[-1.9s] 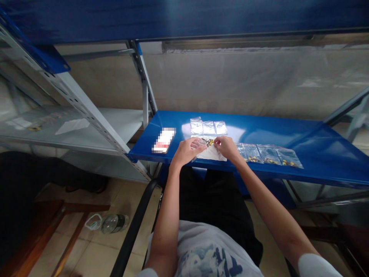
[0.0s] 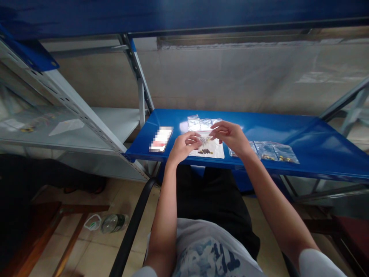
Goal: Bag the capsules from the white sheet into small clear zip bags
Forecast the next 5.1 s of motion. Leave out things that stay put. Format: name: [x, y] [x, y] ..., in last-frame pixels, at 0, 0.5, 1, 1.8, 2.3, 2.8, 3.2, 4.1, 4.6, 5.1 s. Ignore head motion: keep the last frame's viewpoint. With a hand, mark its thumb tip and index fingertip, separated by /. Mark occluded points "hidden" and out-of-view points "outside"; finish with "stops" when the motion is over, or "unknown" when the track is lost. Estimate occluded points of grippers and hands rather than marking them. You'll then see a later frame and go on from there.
small clear zip bag: [206, 144] [204, 145] [206, 142] [200, 143] [203, 147] [207, 148] [216, 152] [310, 152] [304, 154] [304, 154]
left hand: [204, 143]/[201, 137] [202, 140]/[200, 138] [204, 148]/[202, 141] [200, 136]/[199, 138] [204, 140]/[202, 141] [206, 141]/[205, 143] [214, 144]/[214, 143] [296, 141]/[306, 141] [276, 141]/[288, 140] [206, 133]/[208, 131]
right hand: [211, 134]/[211, 130] [210, 136]/[210, 133] [210, 131]/[210, 135] [204, 139]/[205, 139] [204, 141]/[206, 143] [205, 141]/[207, 144] [218, 152]/[218, 151] [309, 152]/[314, 153] [309, 153]/[311, 152] [265, 136]/[263, 135]

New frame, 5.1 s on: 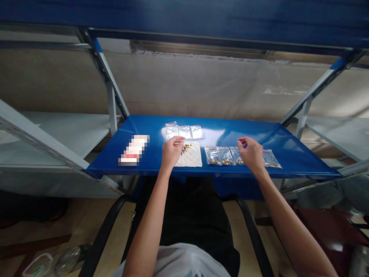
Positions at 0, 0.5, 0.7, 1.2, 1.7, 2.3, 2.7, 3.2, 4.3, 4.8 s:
small clear zip bag: [172, 131] [172, 132] [172, 133] [174, 140] [179, 149] [178, 151] [177, 153] [167, 154] [169, 157] [166, 157]
left hand: [183, 142]/[185, 139] [170, 139]/[166, 134] [169, 136]/[167, 133] [170, 138]/[171, 139] [170, 149]/[171, 143] [184, 151]/[178, 137] [182, 153]/[176, 140] [175, 152]/[170, 143] [179, 157]/[176, 147] [175, 156]/[171, 145]
right hand: [238, 142]/[237, 142] [181, 135]/[179, 134] [180, 135]/[180, 132] [179, 133]/[181, 125] [186, 140]/[192, 143] [178, 147]/[184, 150] [176, 148]/[182, 151] [183, 152]/[181, 152] [180, 148]/[175, 148] [181, 152]/[179, 151]

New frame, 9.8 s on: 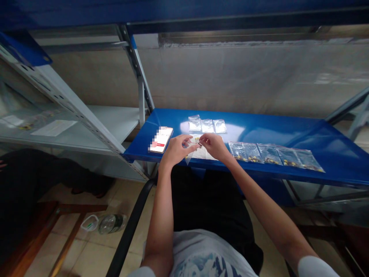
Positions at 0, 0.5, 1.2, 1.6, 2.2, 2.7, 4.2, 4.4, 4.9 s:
small clear zip bag: [190, 148] [187, 149] [194, 149] [198, 149] [202, 146] [198, 145] [203, 147] stops
left hand: [199, 146]/[194, 138] [197, 146]/[191, 139] [203, 147]/[198, 138] [201, 145]/[198, 136] [202, 147]/[199, 143] [198, 142]/[197, 140] [202, 137]/[199, 139] [203, 138]/[200, 140] [204, 140]/[202, 140]
right hand: [201, 142]/[199, 143] [204, 143]/[202, 144] [198, 146]/[200, 152] [207, 139]/[206, 142] [209, 133]/[212, 130] [205, 136]/[207, 135] [205, 137]/[206, 141] stops

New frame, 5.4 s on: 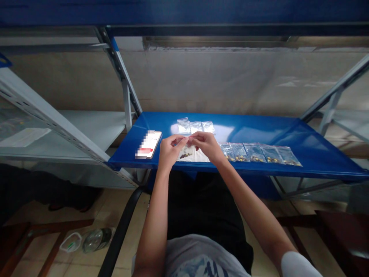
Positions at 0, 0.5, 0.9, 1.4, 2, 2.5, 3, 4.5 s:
small clear zip bag: [186, 149] [200, 147] [224, 129] [223, 134] [220, 134] hidden hidden [221, 136]
small clear zip bag: [208, 127] [208, 127] [208, 126] [208, 126] [208, 125] [216, 123] [207, 136] [193, 146]
left hand: [188, 138]/[188, 140] [197, 138]/[196, 140] [220, 125]/[220, 126] [214, 129]/[211, 126] [211, 127]/[211, 130] [212, 132]/[209, 125] [205, 146]/[206, 139] [201, 148]/[195, 134]
right hand: [188, 139]/[188, 142] [202, 134]/[201, 138] [226, 131]/[227, 128] [225, 135]/[228, 132] [217, 127]/[217, 129] [216, 125]/[217, 122] [211, 134]/[212, 125] [194, 144]/[198, 150]

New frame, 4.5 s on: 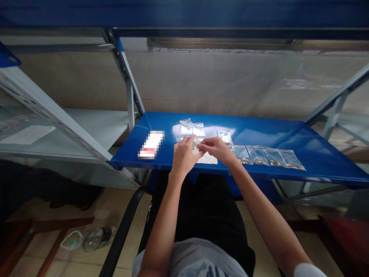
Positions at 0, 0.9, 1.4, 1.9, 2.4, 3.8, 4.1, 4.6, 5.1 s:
small clear zip bag: [197, 147] [187, 147] [188, 147] [191, 149] [191, 148] [190, 149] [189, 149] [189, 149] [181, 150]
left hand: [203, 149]/[198, 135] [195, 147]/[191, 137] [197, 149]/[193, 138] [200, 151]/[197, 139] [199, 149]/[194, 140] [199, 149]/[193, 142] [198, 149]/[193, 142] [198, 149]/[193, 142] [192, 147]/[186, 140]
right hand: [197, 145]/[201, 152] [207, 142]/[205, 144] [210, 140]/[206, 142] [200, 139]/[198, 140] [205, 144]/[202, 145] [205, 145]/[201, 145] [204, 144]/[202, 145] [205, 142]/[202, 141] [205, 140]/[203, 141]

